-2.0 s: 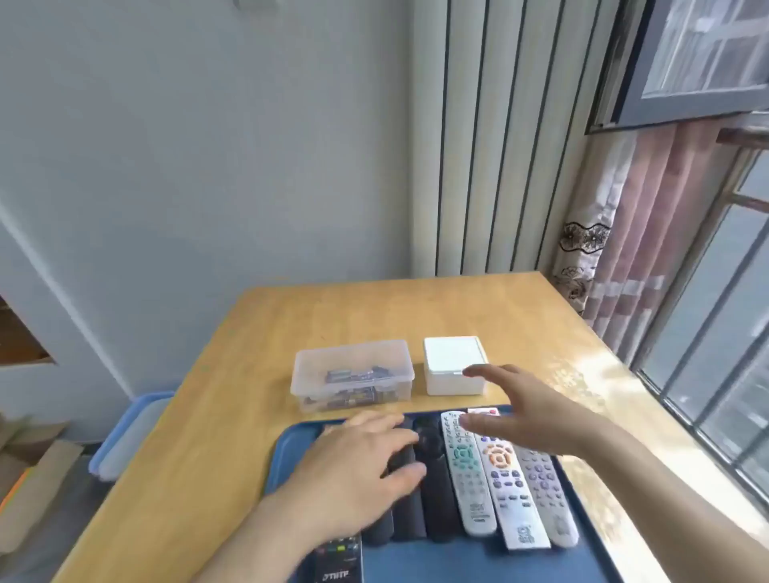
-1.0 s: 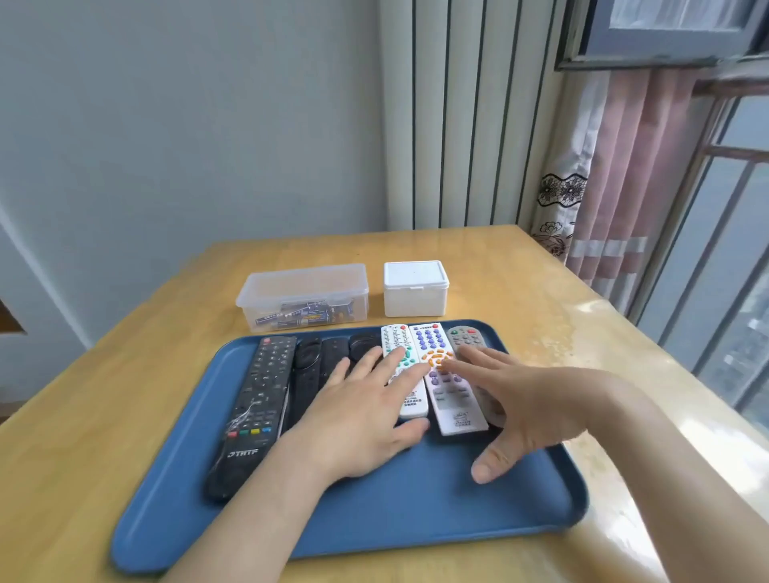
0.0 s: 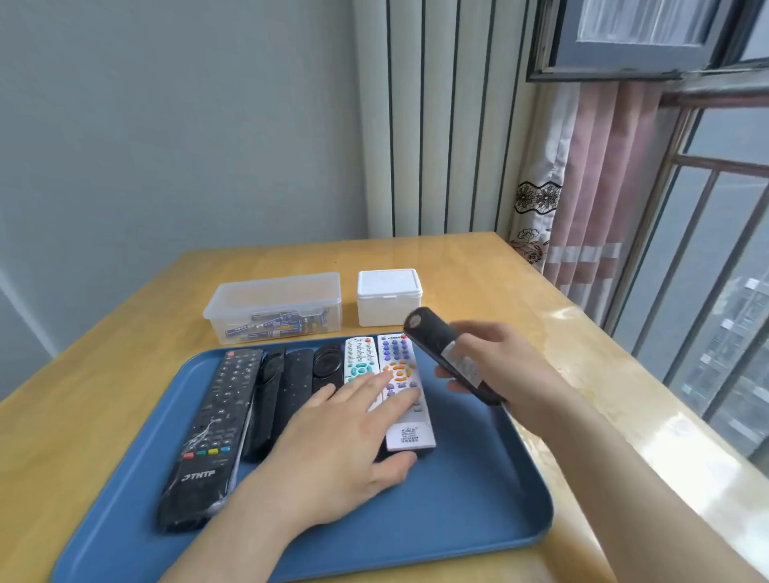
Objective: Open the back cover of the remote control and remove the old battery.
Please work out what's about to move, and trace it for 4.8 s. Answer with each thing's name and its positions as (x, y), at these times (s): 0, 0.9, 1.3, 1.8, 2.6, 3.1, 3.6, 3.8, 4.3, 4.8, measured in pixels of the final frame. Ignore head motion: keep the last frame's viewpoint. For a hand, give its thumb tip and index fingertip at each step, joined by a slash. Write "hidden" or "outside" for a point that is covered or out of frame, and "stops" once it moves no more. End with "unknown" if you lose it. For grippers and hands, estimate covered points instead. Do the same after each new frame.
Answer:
rounded grey remote with black back: (454, 356) (401, 379) (391, 379) (404, 354) (420, 361) (446, 330) (451, 345) (424, 352) (404, 348) (387, 367)
black battery cover with white label: (464, 365) (416, 397) (409, 403) (420, 373) (429, 399) (397, 374) (400, 502) stops
copper-red battery: hidden hidden hidden hidden hidden (435, 356) (450, 358) (427, 372) (405, 371) (396, 391)
copper-red battery: hidden hidden hidden hidden hidden (444, 361) (464, 359) (441, 371) (419, 371) (407, 391)
left hand: (418, 450)/(421, 376) (363, 406)/(389, 365) (320, 406)/(305, 359) (366, 380)/(363, 328) (420, 368)/(421, 331) (425, 365)/(407, 359) (425, 386)/(425, 396) (419, 380)/(418, 351) (407, 385)/(406, 344) (391, 365)/(387, 359)
right hand: (451, 346)/(434, 344) (397, 353)/(387, 354) (389, 359)/(386, 353) (407, 332)/(399, 326) (419, 361)/(400, 364) (438, 341)/(419, 333) (456, 310)/(424, 324) (432, 340)/(413, 353) (418, 360)/(384, 354) (396, 361)/(379, 361)

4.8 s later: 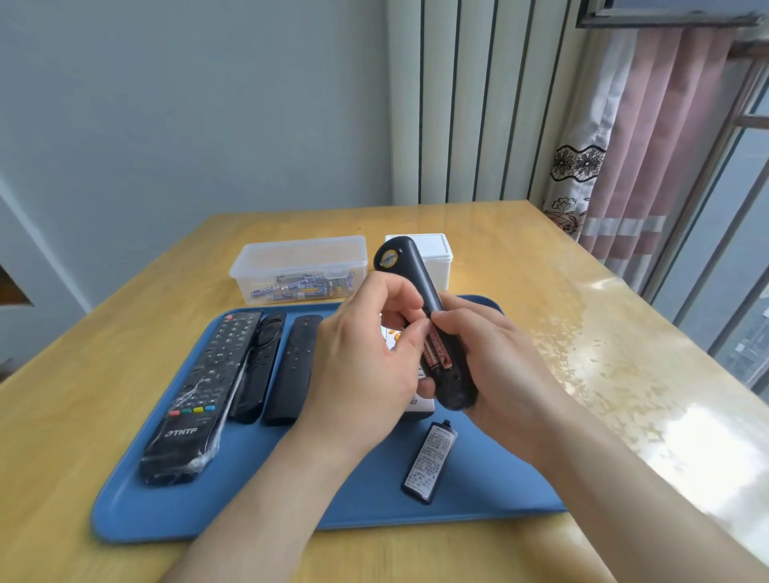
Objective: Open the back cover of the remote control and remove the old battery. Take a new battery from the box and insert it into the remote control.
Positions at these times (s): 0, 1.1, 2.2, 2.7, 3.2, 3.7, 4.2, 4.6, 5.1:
rounded grey remote with black back: (425, 320) (439, 308) (438, 303) (455, 305) (444, 300) (477, 370) stops
copper-red battery: (429, 350) (436, 332) hidden hidden hidden (384, 362) hidden hidden hidden
copper-red battery: (441, 350) (446, 330) (439, 342) (455, 353) (441, 322) (395, 353) hidden hidden hidden
small white lidded box: (430, 258) (430, 258) (430, 258) (430, 258) (430, 258) (430, 258) (430, 258) (427, 235) (428, 240)
left hand: (424, 324)/(421, 316) (435, 341)/(446, 323) (445, 310)/(455, 284) (460, 334)/(471, 289) (454, 317)/(458, 321) (406, 323)/(438, 315) (420, 247)/(411, 247) (421, 252)/(402, 247) (415, 221)/(393, 237)
right hand: (429, 321)/(415, 316) (445, 288)/(418, 313) (434, 321)/(401, 296) (444, 329)/(426, 325) (438, 325)/(421, 325) (482, 340)/(498, 357) (446, 279)/(452, 233) (422, 282)/(431, 222) (433, 286)/(446, 212)

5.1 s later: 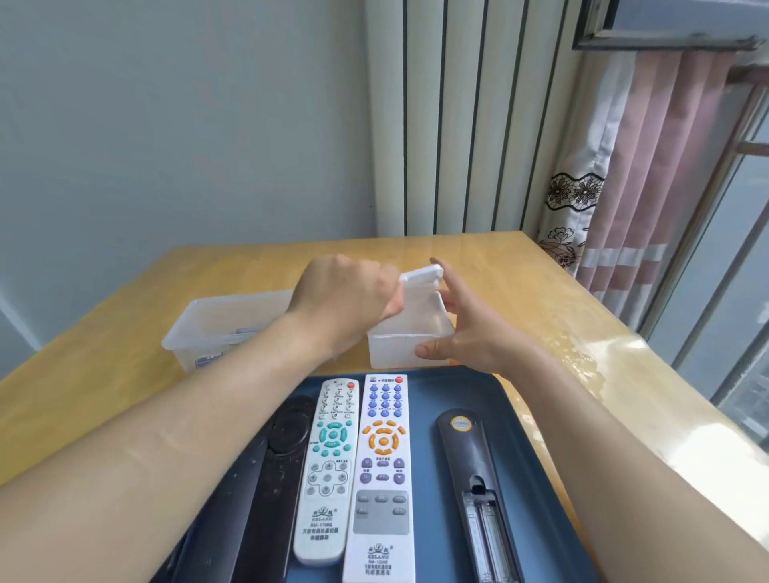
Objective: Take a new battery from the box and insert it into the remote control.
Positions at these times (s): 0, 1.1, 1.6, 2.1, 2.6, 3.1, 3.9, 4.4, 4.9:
clear plastic battery box: (228, 329) (228, 329) (236, 335) (221, 337) (251, 327) (233, 326) stops
blue and yellow battery: hidden hidden hidden hidden hidden hidden (274, 292) (293, 296) hidden
left hand: (396, 279)/(369, 297) (302, 306)/(325, 295) (203, 352)/(222, 334) (191, 312)/(203, 310) (240, 254)/(247, 245) (252, 315)/(260, 321) (254, 303)/(252, 300) (258, 301)/(276, 248) (330, 366)/(325, 329)
right hand: (419, 353)/(434, 260) (415, 344)/(429, 263) (336, 347)/(326, 342) (306, 307)/(294, 269) (297, 331)/(298, 331) (297, 295)/(293, 302) (283, 298)/(283, 303) (281, 303)/(275, 309) (304, 334)/(291, 347)

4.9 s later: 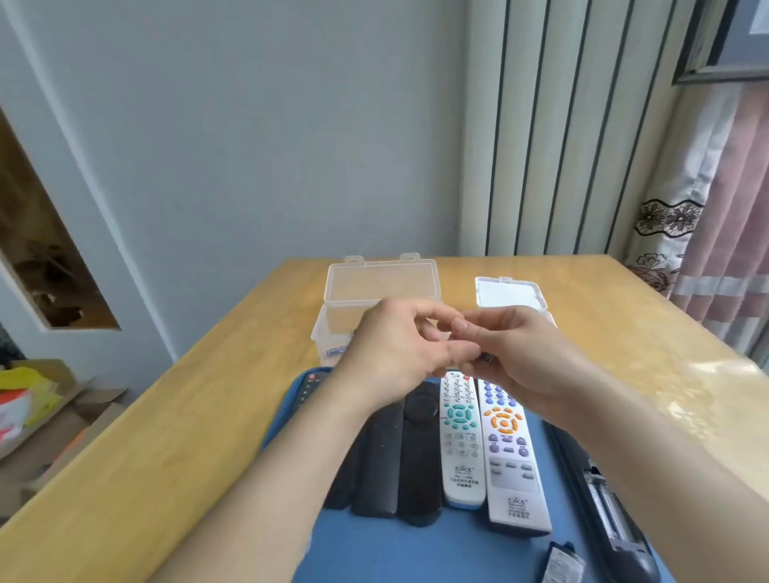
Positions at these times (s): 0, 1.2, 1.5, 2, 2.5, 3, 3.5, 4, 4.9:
rounded grey remote with black back: (603, 499) (603, 499) (603, 499) (603, 499) (603, 499) (613, 442) (565, 412) (574, 401) (549, 415)
blue and yellow battery: hidden hidden hidden (443, 309) (507, 349) (534, 394) (536, 406) (618, 458) (573, 449)
blue and yellow battery: hidden hidden hidden (456, 312) (487, 360) (503, 425) hidden hidden (513, 413)
left hand: (477, 349)/(470, 322) (386, 349)/(381, 356) (373, 337)/(375, 339) (450, 313)/(465, 298) (497, 338)/(508, 353) (528, 383)/(539, 370) (591, 402)/(575, 409) (614, 459)/(637, 425) (583, 463)/(576, 401)
right hand: (450, 325)/(435, 336) (388, 330)/(396, 324) (396, 304)/(391, 314) (455, 244)/(418, 263) (576, 410)/(582, 399) (594, 448)/(620, 445) (583, 395)/(545, 396) (610, 393)/(552, 391) (555, 424)/(525, 396)

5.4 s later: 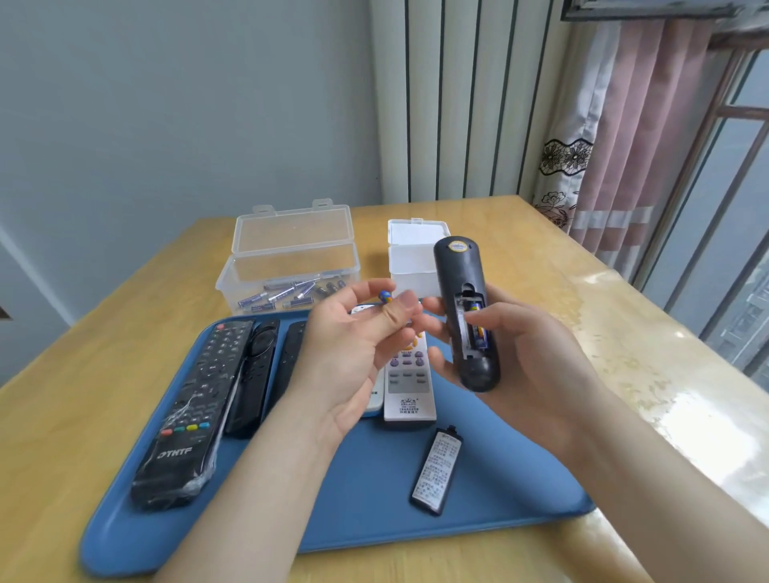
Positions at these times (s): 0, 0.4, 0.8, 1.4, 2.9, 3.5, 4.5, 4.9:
rounded grey remote with black back: (466, 313) (461, 304) (456, 307) (464, 309) (454, 309) (456, 306) (453, 303) (453, 298)
black battery cover with white label: (437, 470) (437, 470) (437, 470) (437, 470) (451, 327) (451, 329) (442, 331) (441, 324)
blue and yellow battery: (394, 311) (419, 299) (445, 319) (463, 334) hidden hidden hidden hidden
left hand: (416, 295)/(401, 282) (419, 284)/(416, 272) (446, 316)/(449, 292) (452, 319)/(460, 304) (456, 309)/(449, 278) (461, 327)/(451, 274) (466, 343)/(451, 283) (437, 311)/(436, 277)
right hand: (455, 325)/(429, 286) (460, 313)/(435, 256) (454, 305)/(435, 257) (448, 313)/(429, 270) (460, 297)/(424, 270) (461, 292)/(428, 262) (454, 299)/(430, 253) (460, 294)/(432, 249)

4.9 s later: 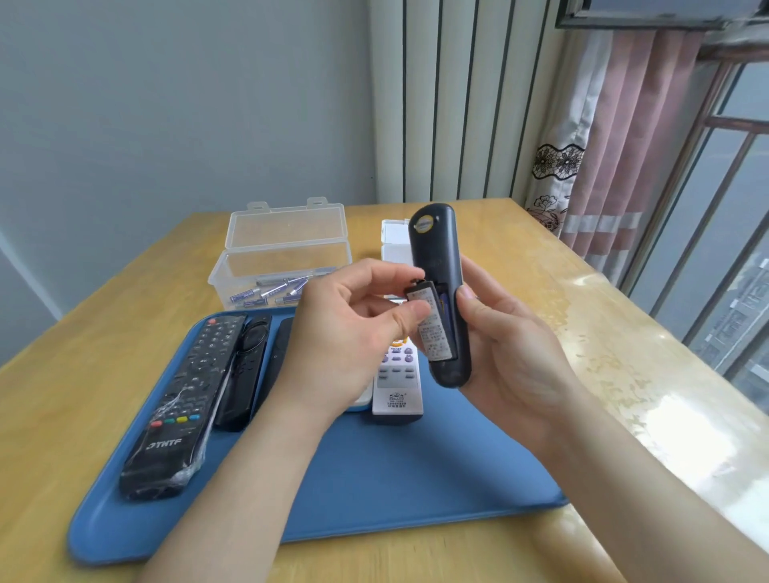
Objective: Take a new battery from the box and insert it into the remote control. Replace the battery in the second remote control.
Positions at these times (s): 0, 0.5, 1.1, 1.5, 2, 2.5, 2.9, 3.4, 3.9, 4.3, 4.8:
rounded grey remote with black back: (441, 295) (443, 297) (477, 327) (485, 329) (454, 313) stops
white remote with orange buttons and dark back: (398, 373) (398, 373) (398, 373) (398, 373) (402, 357) (404, 361) (404, 361) (402, 365) (417, 302) (409, 292) (388, 298)
left hand: (427, 308)/(426, 275) (453, 316)/(443, 280) (443, 364)/(439, 340) (450, 425)/(432, 330) (451, 416)/(420, 360) (305, 269)/(325, 269) (335, 292)/(343, 293) (370, 358)/(368, 319) (423, 330)/(432, 302) (410, 325)/(414, 280) (374, 309)/(387, 278)
right hand: (449, 292)/(424, 248) (445, 300)/(430, 250) (465, 344)/(480, 325) (469, 343)/(493, 353) (432, 337)/(420, 315) (363, 291)/(351, 258) (366, 293)/(373, 282) (368, 373)/(409, 359) (417, 285)/(369, 295) (404, 290)/(372, 291) (373, 313)/(354, 279)

